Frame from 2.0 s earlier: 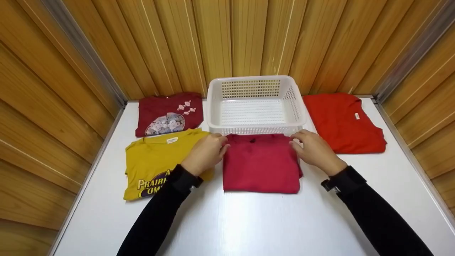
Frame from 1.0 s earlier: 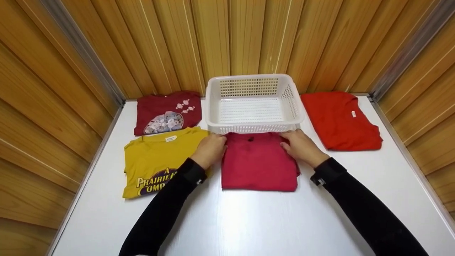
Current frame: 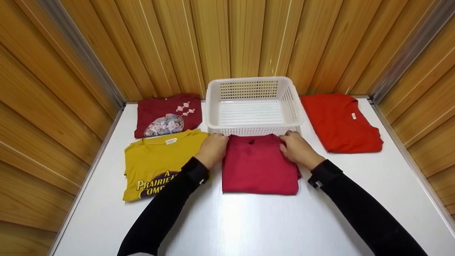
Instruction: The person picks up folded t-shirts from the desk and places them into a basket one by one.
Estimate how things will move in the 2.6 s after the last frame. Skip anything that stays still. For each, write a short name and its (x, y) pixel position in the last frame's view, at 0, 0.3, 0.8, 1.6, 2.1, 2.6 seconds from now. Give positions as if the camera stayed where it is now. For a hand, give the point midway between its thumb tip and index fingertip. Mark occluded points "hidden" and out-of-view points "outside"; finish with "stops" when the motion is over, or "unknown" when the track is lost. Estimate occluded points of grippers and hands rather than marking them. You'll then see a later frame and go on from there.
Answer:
plain crimson-pink folded t-shirt: (260, 165) (260, 165) (261, 165) (261, 167) (257, 159) (256, 129)
left hand: (228, 145) (229, 145) (230, 144) (229, 144) (228, 136) (225, 118)
right hand: (283, 144) (284, 145) (283, 146) (286, 146) (289, 137) (295, 116)

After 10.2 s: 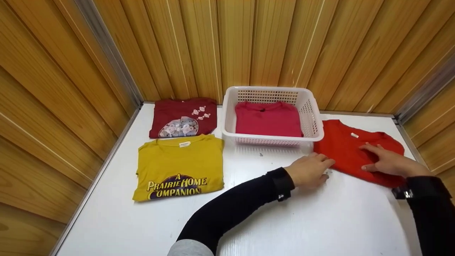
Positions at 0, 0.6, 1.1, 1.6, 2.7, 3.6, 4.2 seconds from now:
bright red folded t-shirt: (359, 153) (348, 173) (327, 183) (282, 177) (270, 179) stops
left hand: (335, 173) (327, 185) (303, 196) (262, 192) (245, 169) (246, 155) (245, 155)
right hand: (365, 160) (353, 181) (330, 193) (288, 185) (300, 168) (299, 159) (302, 156)

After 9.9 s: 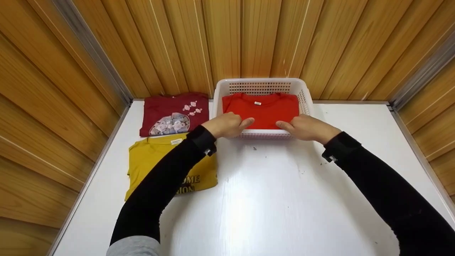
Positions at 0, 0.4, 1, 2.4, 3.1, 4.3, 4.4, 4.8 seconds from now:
yellow printed folded t-shirt: (173, 164) (173, 164) (173, 164) (176, 167) (214, 175) (269, 174) stops
left hand: (251, 131) (250, 131) (196, 147) (160, 166) (196, 176) (240, 170) (236, 162) (226, 149)
right hand: (290, 134) (284, 133) (255, 167) (206, 172) (246, 182) (307, 157) (311, 149) (303, 147)

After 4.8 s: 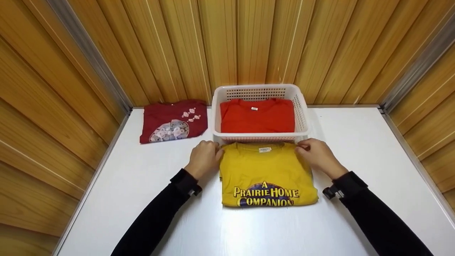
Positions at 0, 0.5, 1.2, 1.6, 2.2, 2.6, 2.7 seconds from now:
yellow printed folded t-shirt: (267, 175) (267, 175) (267, 176) (266, 176) (264, 173) (262, 158) (263, 152)
left hand: (225, 154) (232, 151) (231, 153) (232, 152) (228, 148) (226, 135) (226, 130)
right hand: (300, 149) (295, 148) (297, 149) (296, 150) (302, 148) (308, 134) (310, 129)

